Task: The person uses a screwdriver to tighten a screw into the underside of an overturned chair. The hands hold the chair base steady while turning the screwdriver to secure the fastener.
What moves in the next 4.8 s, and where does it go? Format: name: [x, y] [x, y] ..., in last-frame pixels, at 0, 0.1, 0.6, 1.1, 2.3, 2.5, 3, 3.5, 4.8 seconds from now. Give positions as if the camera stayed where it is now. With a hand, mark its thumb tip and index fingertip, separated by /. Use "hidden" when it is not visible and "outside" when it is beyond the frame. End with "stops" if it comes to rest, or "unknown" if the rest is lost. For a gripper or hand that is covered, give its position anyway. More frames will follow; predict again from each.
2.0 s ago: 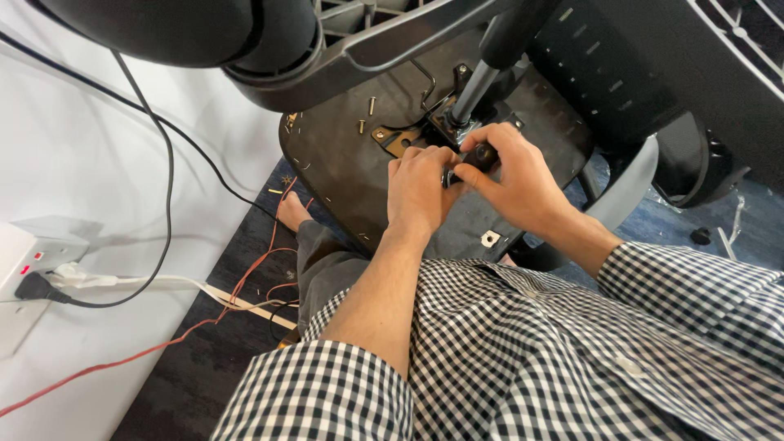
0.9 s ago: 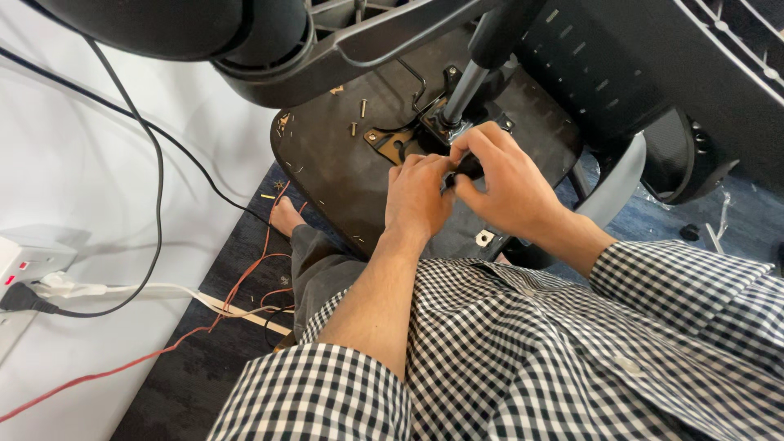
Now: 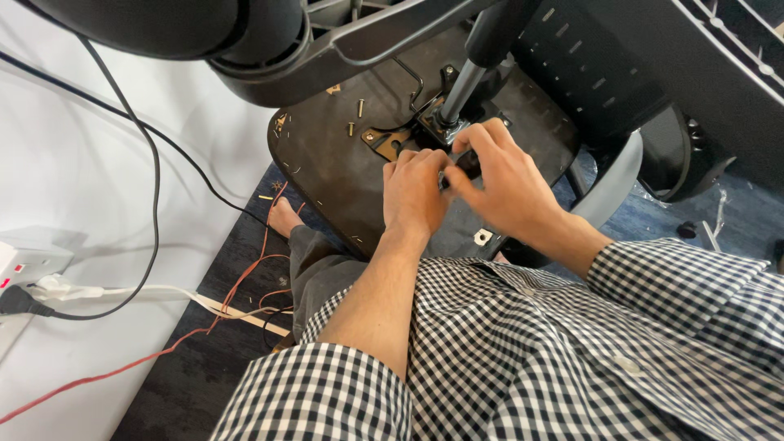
right hand: [454, 177]/[463, 154] [461, 180]/[462, 157] [459, 184]/[455, 160] [448, 185]/[455, 159] [460, 180]/[463, 159] [462, 190]/[467, 162] [460, 177]/[466, 153] [460, 182]/[464, 161] [460, 176]/[460, 156]

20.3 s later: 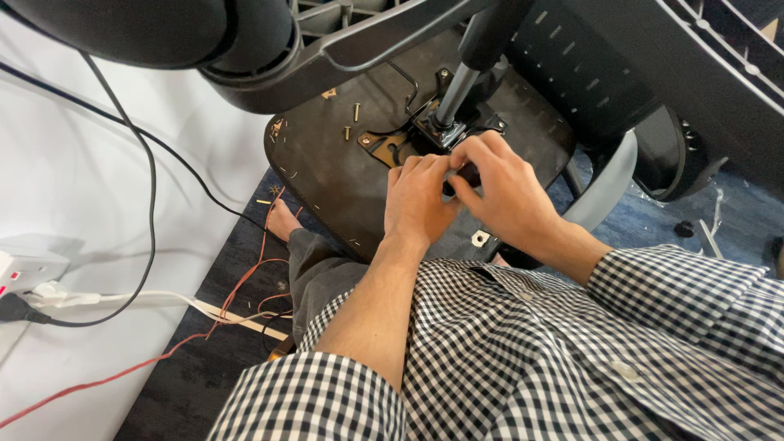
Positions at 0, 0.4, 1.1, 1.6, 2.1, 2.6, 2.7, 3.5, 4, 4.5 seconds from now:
left hand: [458, 194]/[456, 164] [453, 189]/[452, 166] [445, 196]/[451, 177] [454, 192]/[451, 165] [453, 194]/[450, 169] [451, 197]/[446, 172] [456, 196]/[453, 163] [456, 193]/[453, 168] [452, 195]/[444, 177] [446, 193]/[447, 168]

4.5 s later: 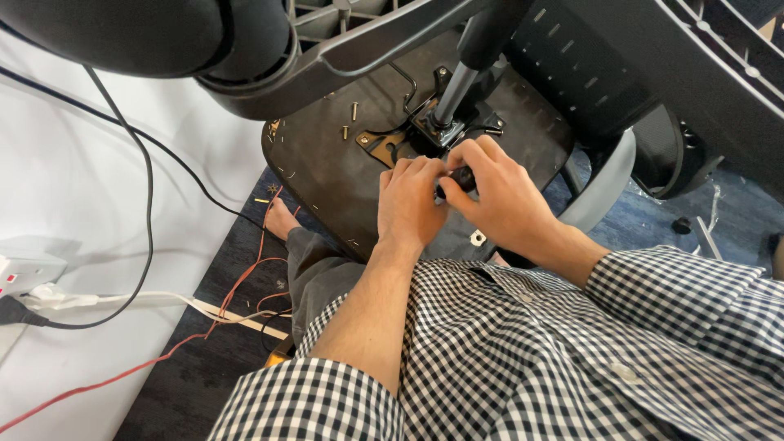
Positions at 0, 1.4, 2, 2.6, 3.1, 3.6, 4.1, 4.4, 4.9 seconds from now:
right hand: [449, 189]/[457, 170] [456, 186]/[465, 156] [457, 189]/[460, 167] [458, 196]/[456, 176] [461, 191]/[458, 167] [461, 184]/[458, 169] [448, 184]/[454, 167] [454, 177]/[460, 159] [445, 184]/[455, 165]

